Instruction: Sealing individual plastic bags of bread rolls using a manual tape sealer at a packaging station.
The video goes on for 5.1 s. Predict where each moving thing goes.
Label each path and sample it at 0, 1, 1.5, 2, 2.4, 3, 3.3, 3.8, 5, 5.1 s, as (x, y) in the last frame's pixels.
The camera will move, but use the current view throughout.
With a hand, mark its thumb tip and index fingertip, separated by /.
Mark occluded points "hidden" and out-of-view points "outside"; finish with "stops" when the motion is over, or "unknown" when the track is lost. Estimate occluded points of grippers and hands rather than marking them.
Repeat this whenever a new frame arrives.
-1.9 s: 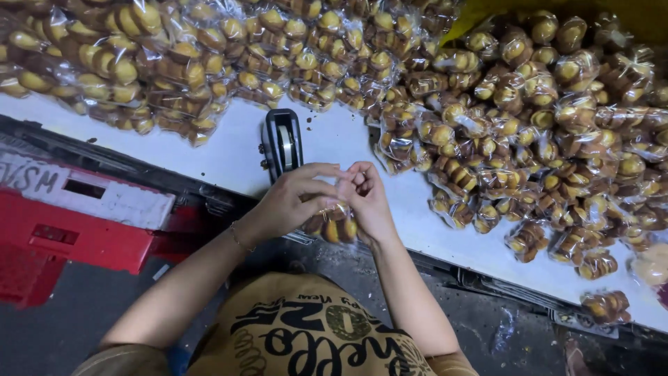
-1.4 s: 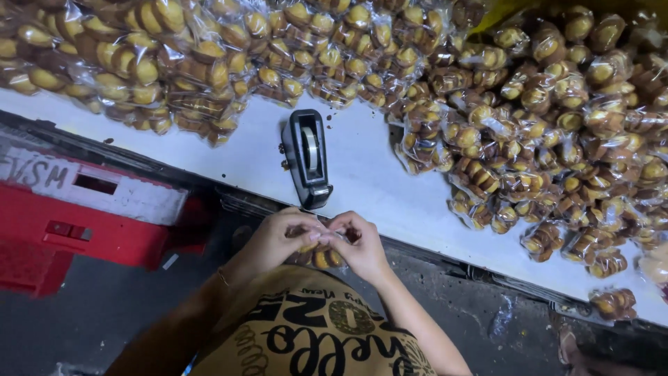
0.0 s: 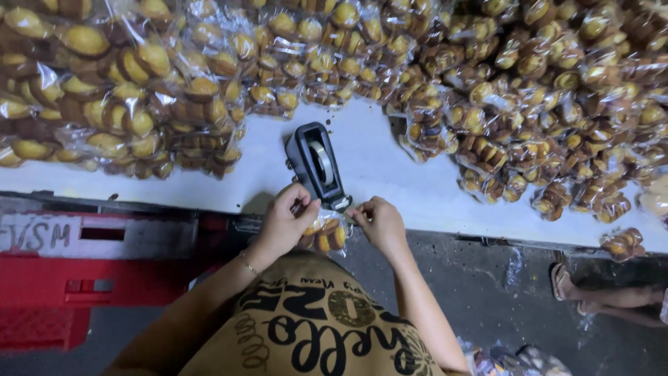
clear bag of bread rolls: (324, 232) (457, 177) (529, 148) hidden hidden hidden hidden hidden hidden hidden
clear bag of bread rolls: hidden hidden hidden outside (372, 236) (390, 281) (388, 299) (364, 275) (642, 15) outside
left hand: (320, 199)/(307, 204) (395, 247)/(391, 257) (370, 33)/(365, 29) outside (373, 177)/(365, 182) (390, 258)/(382, 251) (373, 276)/(366, 268) (342, 250)/(333, 261) unknown
right hand: (352, 210)/(356, 215) (386, 227)/(390, 217) (523, 197)/(538, 174) (418, 208)/(413, 203) (384, 227)/(383, 222) (385, 254)/(389, 237) (382, 275)/(378, 274) (337, 199)/(342, 195) (521, 175)/(540, 145) (429, 163)/(456, 146)

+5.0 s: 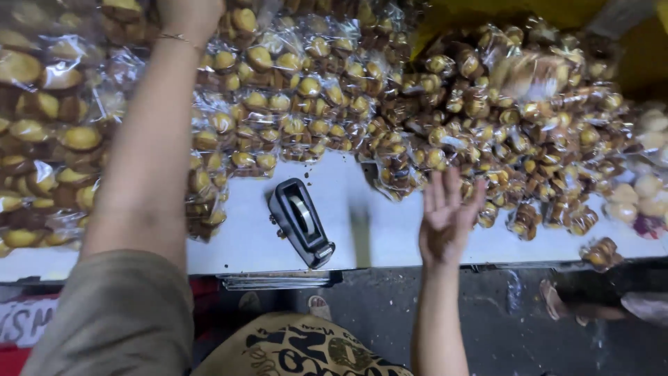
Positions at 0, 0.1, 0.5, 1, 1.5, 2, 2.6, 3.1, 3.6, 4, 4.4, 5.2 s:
clear bag of bread rolls: (527, 73) (553, 46) hidden hidden hidden hidden hidden hidden hidden hidden hidden hidden
clear bag of bread rolls: hidden (262, 20) (322, 262) (368, 304) (363, 329) (340, 313) (337, 284) (529, 65) hidden hidden hidden hidden
clear bag of bread rolls: hidden hidden hidden hidden hidden hidden hidden (199, 55) (340, 280) (371, 316) (363, 339) (327, 307)
right hand: (468, 206)/(480, 177) (393, 203)/(414, 186) (330, 255)/(330, 251) (364, 270)/(369, 253) (366, 310)/(369, 315) (307, 245)/(313, 246) (340, 251)/(341, 234) (442, 208)/(484, 187) (355, 276)/(349, 276) (375, 283)/(372, 271) (368, 325)/(362, 322) (330, 263)/(338, 264)

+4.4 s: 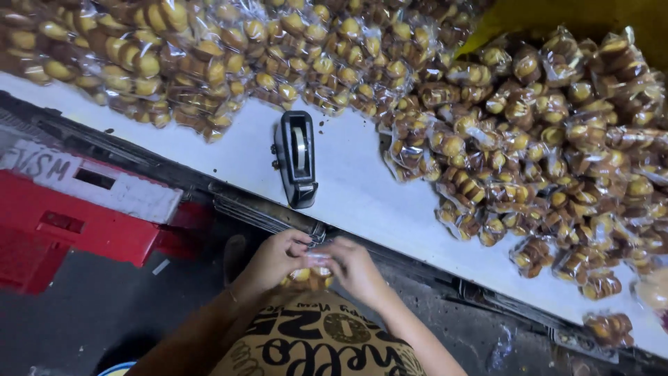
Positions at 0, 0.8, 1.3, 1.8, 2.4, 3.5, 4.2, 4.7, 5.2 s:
clear bag of bread rolls: (310, 275) (288, 231) (298, 175) (477, 79) hidden hidden hidden hidden hidden
clear bag of bread rolls: hidden hidden hidden hidden (314, 212) (304, 252) (292, 196) (458, 107) hidden
clear bag of bread rolls: hidden hidden hidden hidden hidden hidden hidden outside (304, 162)
left hand: (317, 266)/(313, 242) (280, 212)/(268, 217) (293, 147)/(293, 146) unknown
right hand: (320, 261)/(315, 256) (309, 196)/(317, 202) (302, 171)/(312, 165) (444, 158)/(474, 139) (321, 208)/(332, 212) (306, 214)/(318, 213) (301, 185)/(297, 176) (449, 151)/(448, 139) (313, 154)/(333, 137)

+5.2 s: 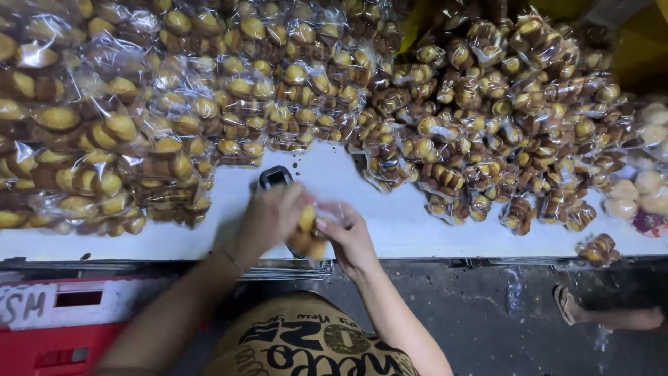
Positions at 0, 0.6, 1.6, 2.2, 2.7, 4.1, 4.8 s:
clear bag of bread rolls: (307, 234) (352, 302) (321, 301) (284, 272) (282, 234) (424, 89) hidden
clear bag of bread rolls: hidden hidden hidden hidden hidden (358, 299) (345, 327)
left hand: (304, 194)/(298, 196) (355, 285)/(350, 278) (306, 280)/(297, 292) (273, 247)/(268, 243) (270, 206)/(266, 206) (359, 267)/(352, 263) (335, 311)/(325, 293)
right hand: (314, 226)/(325, 199) (354, 263)/(352, 252) (296, 233)/(306, 238) (315, 251)/(322, 253) (309, 225)/(302, 233) (357, 284)/(356, 277) (341, 308)/(339, 306)

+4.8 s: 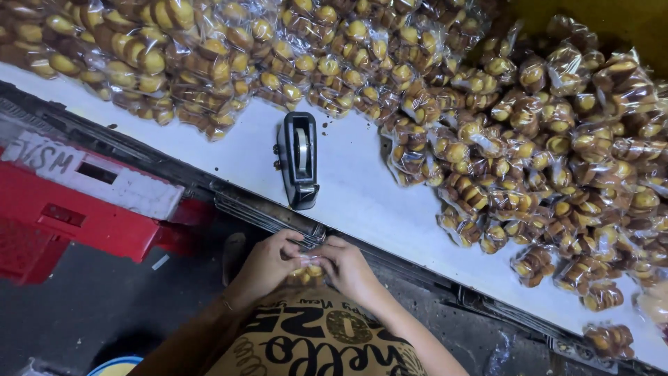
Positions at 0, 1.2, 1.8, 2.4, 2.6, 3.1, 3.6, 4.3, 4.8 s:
clear bag of bread rolls: (308, 272) (293, 189) (565, 76) hidden hidden hidden hidden hidden hidden
clear bag of bread rolls: hidden hidden (353, 13) (340, 232) (335, 231) (322, 256) (298, 253) (276, 208) (299, 185)
left hand: (307, 264)/(305, 245) (302, 185)/(295, 189) (375, 20)/(368, 22) (350, 184)/(343, 185) (315, 189)/(310, 195) (326, 251)/(324, 240) (306, 245)/(304, 225) (279, 190)/(271, 187) (306, 168)/(299, 168)
right hand: (313, 261)/(312, 259) (313, 180)/(319, 181) (406, 185)/(425, 175) (365, 223)/(366, 218) (391, 228)/(396, 211) (334, 232)/(331, 224) (308, 242)/(304, 236) (302, 167)/(307, 173) (315, 174)/(317, 177)

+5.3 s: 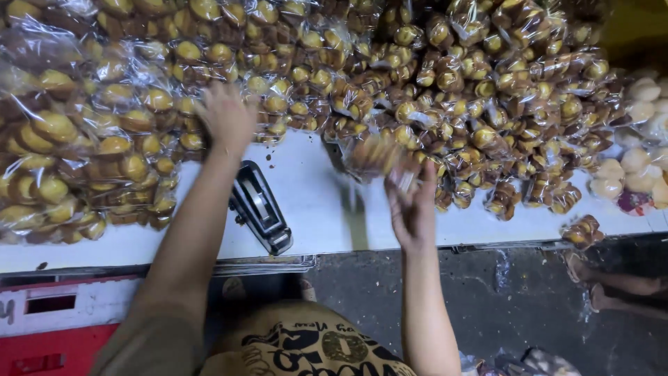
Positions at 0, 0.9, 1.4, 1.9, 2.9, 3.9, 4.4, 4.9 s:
clear bag of bread rolls: (221, 102) (330, 294) (302, 309) (271, 284) (325, 261) hidden hidden hidden
clear bag of bread rolls: (268, 129) (268, 129) (268, 129) (268, 129) (268, 129) (337, 166) (291, 293) (276, 283)
left hand: (259, 101)/(244, 100) (330, 270)/(322, 263) (302, 290)/(295, 277) (264, 270)/(250, 281) (324, 253)/(324, 251) (330, 156)/(329, 152) (297, 255)/(298, 254) (279, 269)/(280, 260)
right hand: (408, 177)/(408, 163) (325, 273)/(334, 271) (303, 294)/(298, 284) (268, 240)/(284, 228) (328, 241)/(327, 229) (365, 220)/(376, 194) (309, 264)/(300, 267) (281, 258)/(283, 248)

